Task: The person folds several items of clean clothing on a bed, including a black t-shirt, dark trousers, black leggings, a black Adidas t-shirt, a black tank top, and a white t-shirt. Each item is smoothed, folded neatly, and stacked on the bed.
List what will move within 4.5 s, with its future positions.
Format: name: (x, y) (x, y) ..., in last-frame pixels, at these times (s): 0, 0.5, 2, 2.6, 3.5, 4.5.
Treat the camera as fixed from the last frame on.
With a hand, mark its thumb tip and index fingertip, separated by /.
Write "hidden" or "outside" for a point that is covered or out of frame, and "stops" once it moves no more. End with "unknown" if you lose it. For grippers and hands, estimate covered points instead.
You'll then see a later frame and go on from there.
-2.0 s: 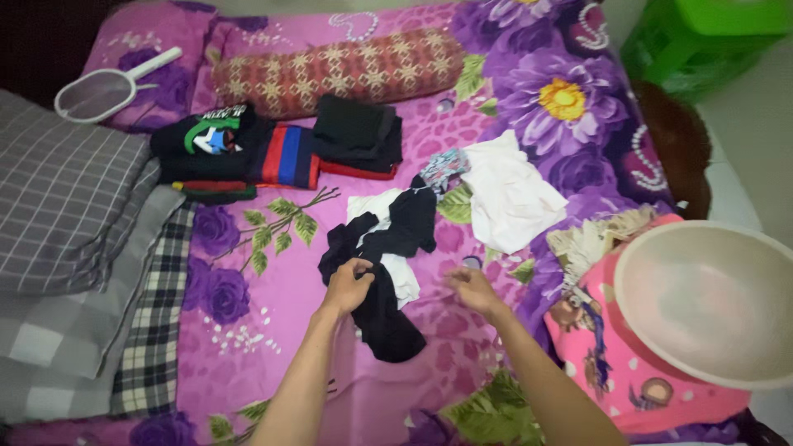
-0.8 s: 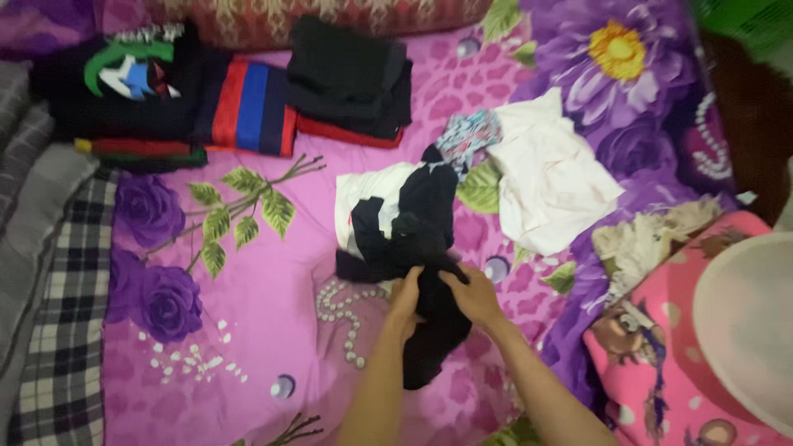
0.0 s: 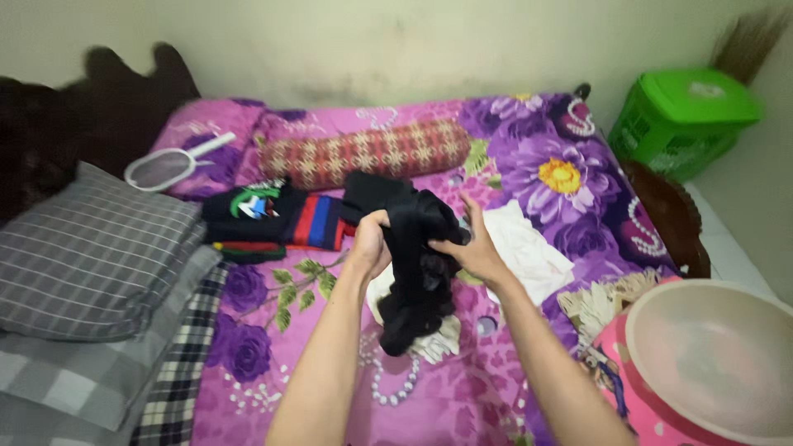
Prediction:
black Adidas t-shirt: (415, 266) (362, 289) (238, 352) (225, 407) (180, 436) outside
left hand: (394, 216)/(408, 212) (299, 193)/(303, 201) (140, 231)/(148, 218) (199, 319)/(216, 283) (77, 345)/(61, 331) outside
right hand: (434, 236)/(455, 203) (405, 207)/(416, 201) (306, 313)/(323, 279) (204, 279)/(181, 258) (281, 264)/(306, 262) outside

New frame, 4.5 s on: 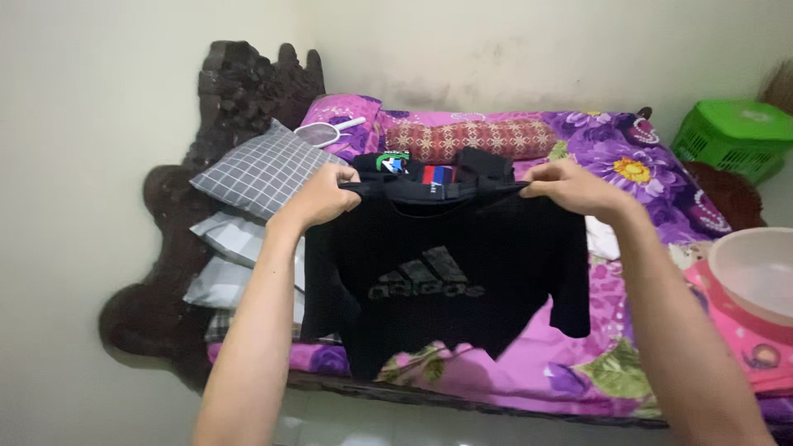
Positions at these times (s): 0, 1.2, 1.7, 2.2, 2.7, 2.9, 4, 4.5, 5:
black Adidas t-shirt: (436, 275) (423, 245) (427, 241) (425, 254) (423, 255) (424, 253) (403, 247) (393, 249) (396, 247)
left hand: (353, 201)/(349, 199) (386, 201)/(379, 199) (389, 193)/(382, 192) (409, 208)/(404, 204) (491, 260)/(476, 261) (480, 267)/(474, 267) (406, 247)/(407, 247) (376, 253)/(371, 257) (384, 266)/(380, 271)
right hand: (525, 194)/(528, 199) (462, 203)/(467, 206) (458, 188)/(469, 189) (460, 206)/(471, 206) (475, 209)/(486, 213) (476, 200)/(473, 203) (417, 193)/(420, 183) (368, 192)/(374, 187) (397, 231)/(399, 238)

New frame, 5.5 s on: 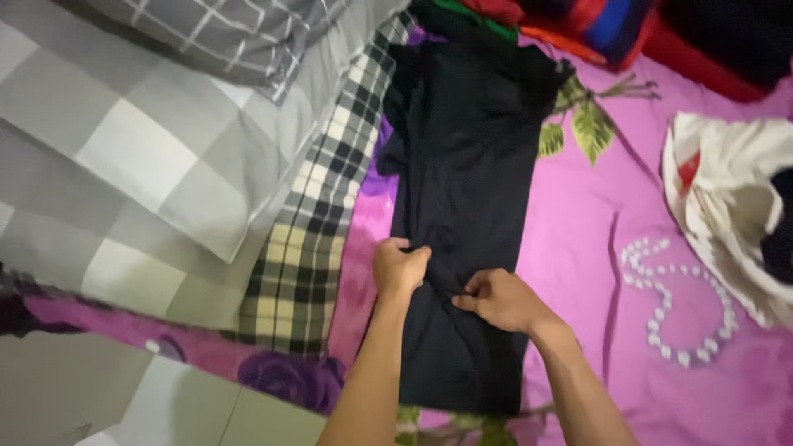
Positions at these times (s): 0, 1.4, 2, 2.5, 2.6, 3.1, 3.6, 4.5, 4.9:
black Adidas t-shirt: (465, 229) (452, 256) (451, 238) (461, 195) (461, 187) (463, 170) (463, 176) (468, 172) (488, 178)
left hand: (427, 247)/(411, 244) (366, 370)/(350, 364) (408, 215)/(381, 205) (401, 148)/(398, 159) (413, 148)/(410, 153) (419, 111)/(412, 120) (419, 111)/(404, 116) (391, 84)/(382, 69) (477, 99)/(468, 71)
right hand: (455, 301)/(470, 297) (469, 427)/(477, 438) (470, 240)/(487, 224) (423, 105)/(435, 101) (403, 99)/(428, 93) (500, 64)/(470, 67) (504, 74)/(474, 81) (515, 76)/(506, 67) (519, 97)/(496, 111)

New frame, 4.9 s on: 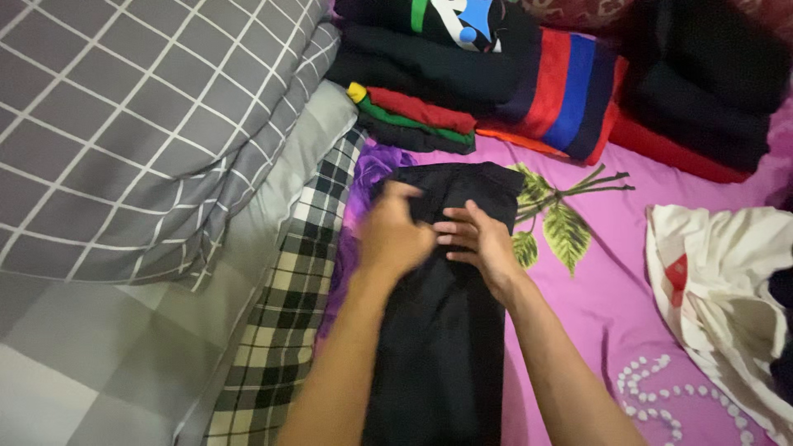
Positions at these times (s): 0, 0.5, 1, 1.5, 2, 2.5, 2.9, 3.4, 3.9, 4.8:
black Adidas t-shirt: (444, 304) (424, 334) (403, 407) (402, 445) (420, 336) (424, 270) (425, 268) (421, 298) (425, 338) (425, 286)
left hand: (421, 221)/(410, 188) (369, 331)/(335, 304) outside outside (352, 347)/(364, 322) (370, 194)/(364, 166) (375, 297)/(339, 283) (351, 361)/(336, 364) (350, 379)/(325, 351) (392, 297)/(358, 280)
right hand: (472, 208)/(450, 216) (476, 298)/(501, 288) outside outside (491, 390)/(470, 367) (521, 210)/(513, 191) (467, 319)/(482, 316) (466, 388)/(465, 396) (499, 432)/(505, 402) (465, 309)/(482, 302)

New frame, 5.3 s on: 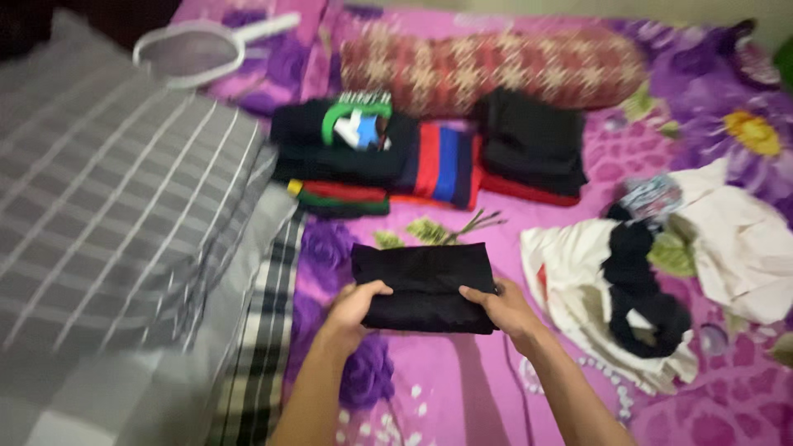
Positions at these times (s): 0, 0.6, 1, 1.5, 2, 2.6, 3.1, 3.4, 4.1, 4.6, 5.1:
black Adidas t-shirt: (424, 287) (516, 180) (523, 139) (515, 140) stops
left hand: (387, 288)/(387, 284) (495, 161)/(494, 155) (495, 130)/(474, 125) (500, 177)/(480, 153) (569, 167)/(531, 114) outside unknown
right hand: (463, 291)/(464, 288) (576, 189)/(590, 167) (584, 150)/(609, 133) (576, 192)/(592, 163) (697, 199)/(715, 141) outside unknown

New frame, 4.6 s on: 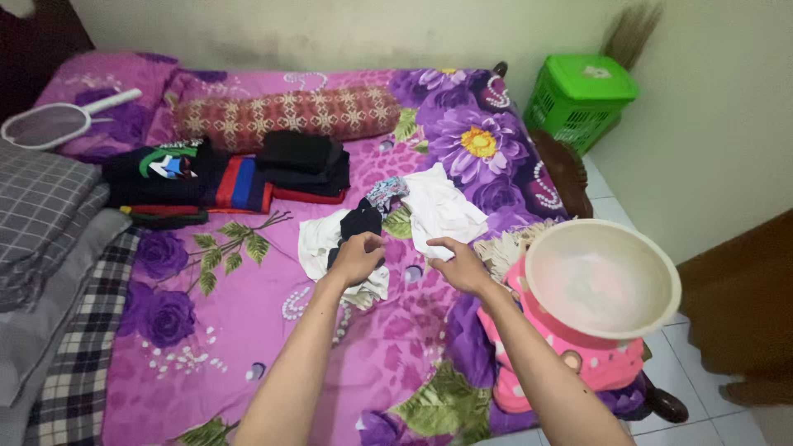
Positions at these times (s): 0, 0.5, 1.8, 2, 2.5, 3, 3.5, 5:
black tank top: (359, 225) (359, 225) (374, 233) (387, 220) (399, 154) (423, 158) (428, 173) (176, 248)
left hand: (382, 251)/(380, 243) (366, 225)/(367, 221) (361, 228)/(359, 240) (365, 199)/(366, 208) (376, 117)/(347, 93) (354, 55)/(310, 17) (334, 72)/(319, 82) outside
right hand: (430, 264)/(428, 245) (407, 230)/(405, 221) (405, 256)/(404, 263) (429, 219)/(423, 223) (449, 138)/(461, 101) (491, 77)/(505, 15) (502, 66)/(508, 70) (162, 14)/outside

